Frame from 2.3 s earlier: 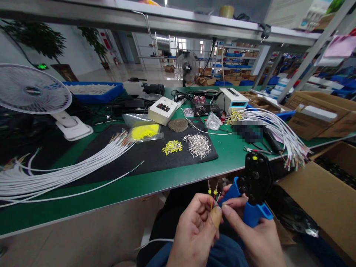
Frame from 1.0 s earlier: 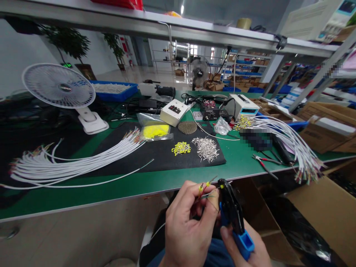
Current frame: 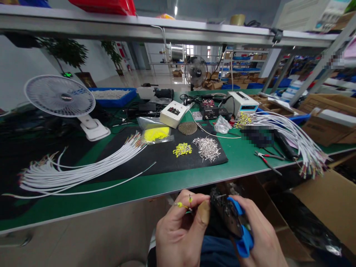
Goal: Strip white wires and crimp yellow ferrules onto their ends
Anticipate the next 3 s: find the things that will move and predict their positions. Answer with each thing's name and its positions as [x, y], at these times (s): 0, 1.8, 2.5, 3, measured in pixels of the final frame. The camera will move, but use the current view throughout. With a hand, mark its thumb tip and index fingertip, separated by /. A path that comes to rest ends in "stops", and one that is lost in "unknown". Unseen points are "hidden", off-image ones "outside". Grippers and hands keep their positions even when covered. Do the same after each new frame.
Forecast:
blue-handled crimping tool: [229, 219] [263, 203] [276, 204] [276, 206]
white cable with yellow ferrules: [186, 207] [156, 97] [149, 169] [146, 171]
left hand: [207, 203]/[211, 203] [120, 97]/[154, 99] [197, 164]/[196, 158] [178, 156]/[175, 154]
right hand: [239, 232]/[231, 201] [246, 212]/[239, 196] [255, 207]/[246, 189] [258, 205]/[245, 193]

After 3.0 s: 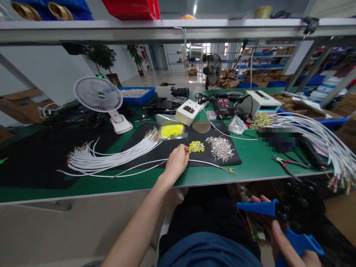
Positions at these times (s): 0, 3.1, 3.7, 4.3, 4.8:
blue-handled crimping tool: [296, 215] hidden hidden [248, 230] [281, 211]
white cable with yellow ferrules: [166, 160] [166, 160] [166, 160] [166, 160] [179, 158]
left hand: [191, 152]/[189, 150] [234, 207]/[236, 203] [236, 214]/[237, 212] [215, 190]/[216, 187] [222, 169]/[224, 168]

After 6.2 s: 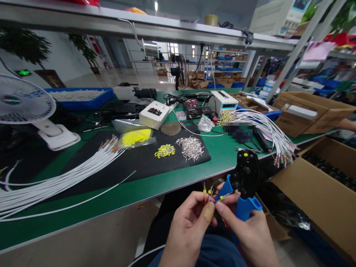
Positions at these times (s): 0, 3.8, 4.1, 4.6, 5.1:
blue-handled crimping tool: [245, 183] [209, 207] [209, 209] [209, 211] [211, 213]
white cable with yellow ferrules: [156, 249] [172, 194] [167, 201] [163, 203] [163, 207]
left hand: [214, 203]/[216, 205] [192, 194]/[185, 188] [191, 196]/[190, 195] [187, 201]/[185, 199] [188, 201]/[188, 207]
right hand: [219, 203]/[218, 204] [213, 226]/[210, 195] [215, 224]/[210, 194] stops

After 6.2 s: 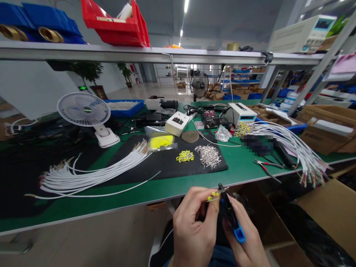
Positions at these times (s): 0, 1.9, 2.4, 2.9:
blue-handled crimping tool: [230, 212] hidden hidden [265, 206]
white cable with yellow ferrules: [166, 239] [148, 166] stops
left hand: [214, 199]/[219, 197] [178, 158]/[176, 156] [179, 159]/[177, 157] [177, 157]/[177, 157]

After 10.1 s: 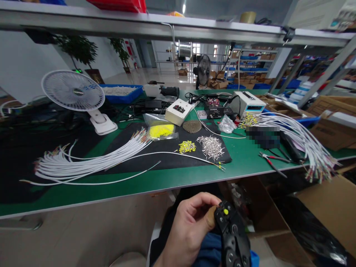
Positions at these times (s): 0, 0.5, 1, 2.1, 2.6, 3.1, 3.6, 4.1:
blue-handled crimping tool: hidden hidden [228, 244] [272, 200] [270, 192] [261, 197] [256, 191] [258, 194]
white cable with yellow ferrules: [159, 152] [159, 152] [159, 152] [171, 168] [179, 190] [166, 225] [169, 242] [160, 248]
left hand: [222, 212]/[223, 213] [219, 208]/[221, 214] [216, 205]/[224, 206] [223, 181]/[225, 178] [239, 209]/[237, 212] [236, 215]/[236, 224] [223, 207]/[221, 211] [219, 206]/[207, 219]

